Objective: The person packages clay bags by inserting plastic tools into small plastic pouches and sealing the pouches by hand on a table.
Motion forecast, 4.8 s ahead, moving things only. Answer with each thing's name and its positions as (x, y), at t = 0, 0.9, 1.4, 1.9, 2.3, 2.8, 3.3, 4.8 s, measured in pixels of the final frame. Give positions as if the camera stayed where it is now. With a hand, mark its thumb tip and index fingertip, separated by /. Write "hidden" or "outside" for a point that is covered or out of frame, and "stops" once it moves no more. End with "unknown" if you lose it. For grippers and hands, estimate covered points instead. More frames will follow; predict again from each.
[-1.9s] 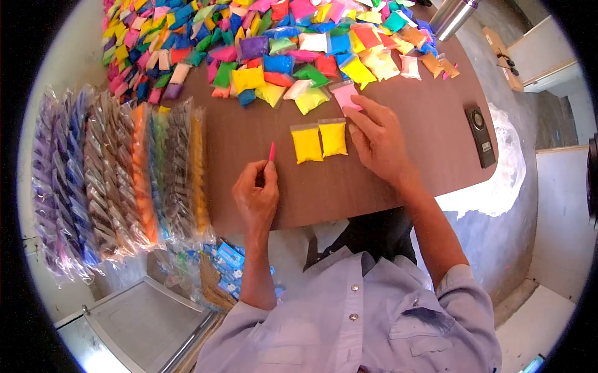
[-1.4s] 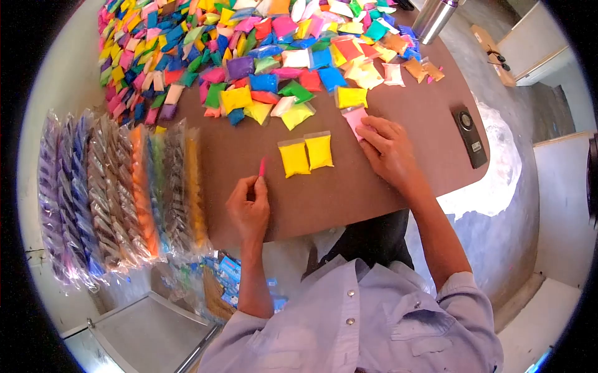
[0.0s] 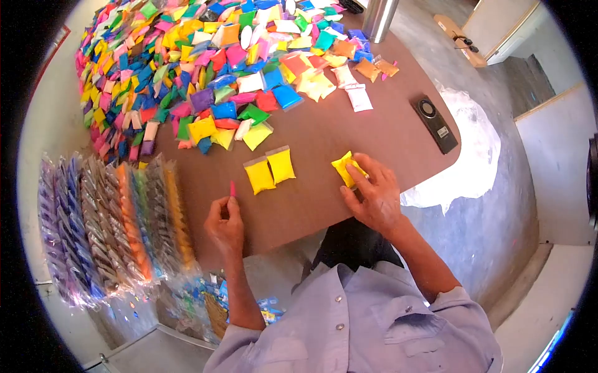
pink plastic clay tool: (233, 191) (233, 190) (233, 190) (233, 190) (232, 189) (240, 194) (242, 206) (242, 206)
yellow clay pouch: (347, 168) (321, 172) (331, 176) (334, 176) (337, 182) (376, 216) (383, 250) (356, 270)
left hand: (232, 199)/(229, 199) (230, 199)/(229, 199) (232, 199)/(231, 200) (232, 198)/(229, 199) (232, 199)/(230, 200) (244, 205)/(233, 200) (349, 228)/(345, 222) (329, 250)/(328, 250)
right hand: (347, 190)/(350, 168) (334, 200)/(340, 163) (342, 210)/(346, 173) (339, 208)/(346, 171) (344, 197)/(349, 163) (369, 189)/(358, 191) (362, 223)/(353, 222) (337, 245)/(332, 243)

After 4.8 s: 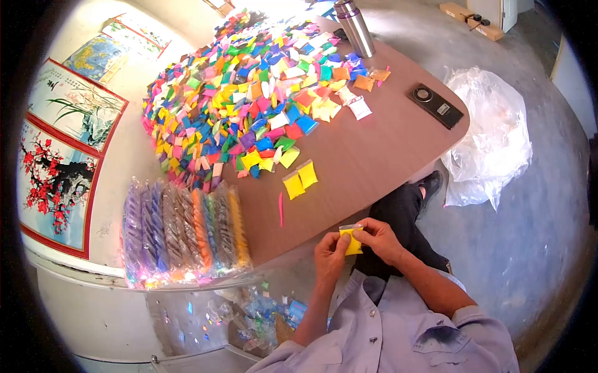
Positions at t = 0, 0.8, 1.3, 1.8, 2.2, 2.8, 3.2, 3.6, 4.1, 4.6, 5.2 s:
yellow clay pouch: (351, 240) (357, 236) (356, 237) (354, 236) (355, 240) (352, 247) (354, 252) (348, 244) (346, 239) (349, 235) (351, 236)

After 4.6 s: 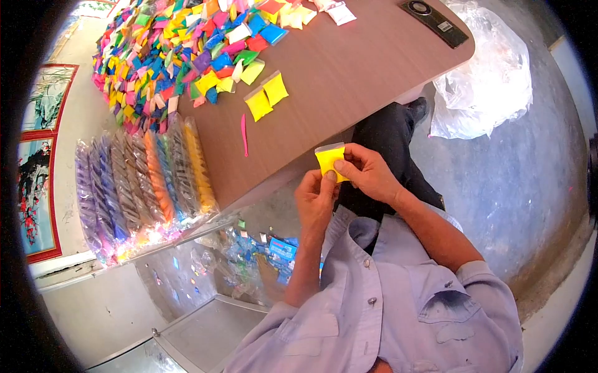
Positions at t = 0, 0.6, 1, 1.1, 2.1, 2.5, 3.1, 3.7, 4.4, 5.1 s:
yellow clay pouch: (332, 161) (334, 163) (335, 171) (336, 172) (342, 181) (336, 176) (331, 168) (331, 164) (331, 168) (332, 180)
right hand: (337, 164)/(333, 159) (338, 162)/(333, 159) (338, 165)/(334, 163) (337, 165)/(334, 165) (338, 165)/(337, 166) (338, 164)/(335, 165) (336, 168)/(333, 167) (337, 164)/(335, 162) (336, 169)/(333, 166) (334, 172)/(332, 171)

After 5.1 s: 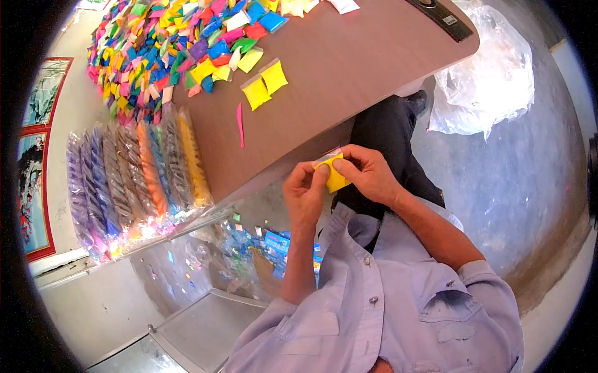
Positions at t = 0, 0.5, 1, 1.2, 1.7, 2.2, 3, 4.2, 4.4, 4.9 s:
yellow clay pouch: (333, 173) (331, 172) (322, 165) (315, 151) (336, 104) (350, 62) (332, 61) stops
left hand: (323, 167)/(324, 165) (319, 165)/(320, 164) (307, 155)/(308, 153) (297, 150)/(302, 150) (257, 143)/(257, 142) (243, 134)/(235, 132) stops
right hand: (335, 164)/(333, 163) (332, 164)/(330, 163) (323, 153)/(322, 155) (318, 135)/(317, 138) (333, 85)/(335, 90) (349, 46)/(351, 39) (342, 78)/(331, 52) (342, 86)/(334, 52) stops

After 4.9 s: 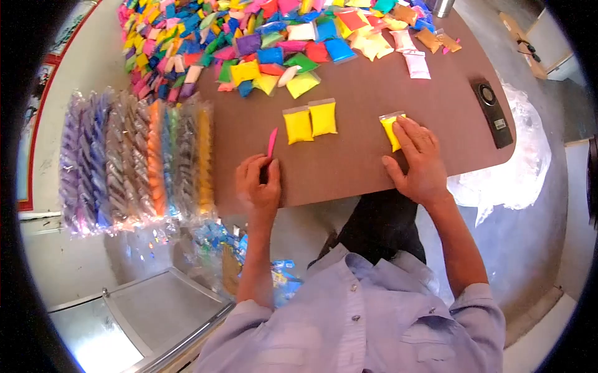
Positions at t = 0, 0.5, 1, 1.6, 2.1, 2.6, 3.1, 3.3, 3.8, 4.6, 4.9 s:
pink plastic clay tool: (272, 144) (272, 142) (396, 141) (394, 124) (406, 117) (396, 126) (393, 129) (399, 142) (397, 149) (380, 141) (382, 146)
yellow clay pouch: (392, 131) (401, 135) (404, 139) (406, 138) (409, 137) (407, 145) (406, 145) (409, 145) (401, 144) stops
left hand: (274, 163)/(266, 160) (263, 152)/(261, 151) (384, 148)/(381, 144) (383, 124)/(377, 125) (395, 115)/(388, 113) (387, 130)/(378, 130) (383, 134)/(377, 136) (387, 149)/(380, 149) (384, 156)/(378, 157) (371, 152)/(367, 154) (374, 155)/(369, 156)
right hand: (389, 159)/(399, 124) (402, 158)/(407, 137) (403, 162)/(406, 145) (403, 161)/(407, 145) (405, 160)/(409, 146) (407, 159)/(411, 147) (408, 156)/(415, 144) (408, 156)/(415, 146) (409, 153)/(413, 148) (408, 151)/(414, 142) (409, 151)/(414, 147)

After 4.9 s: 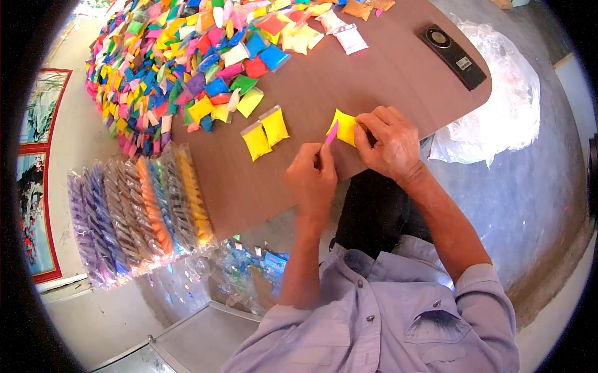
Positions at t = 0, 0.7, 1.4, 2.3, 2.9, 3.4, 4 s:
pink plastic clay tool: (332, 133) (339, 133) (215, 173) (217, 178) (217, 178) (221, 172) (221, 169)
yellow clay pouch: (345, 128) (340, 127) (341, 131) (340, 133) (340, 135) (335, 132) (332, 124)
left hand: (326, 145)/(324, 148) (333, 145)/(329, 148) (216, 188)/(215, 191) (218, 186)/(218, 189) (220, 188)/(221, 191) (220, 183)/(221, 185) (219, 182)/(221, 183)
right hand: (360, 129)/(364, 123) (357, 126)/(358, 123) (357, 127)/(356, 122) (353, 151)/(350, 119) (346, 150)/(345, 120) (354, 128)/(340, 116) (342, 140)/(336, 122)

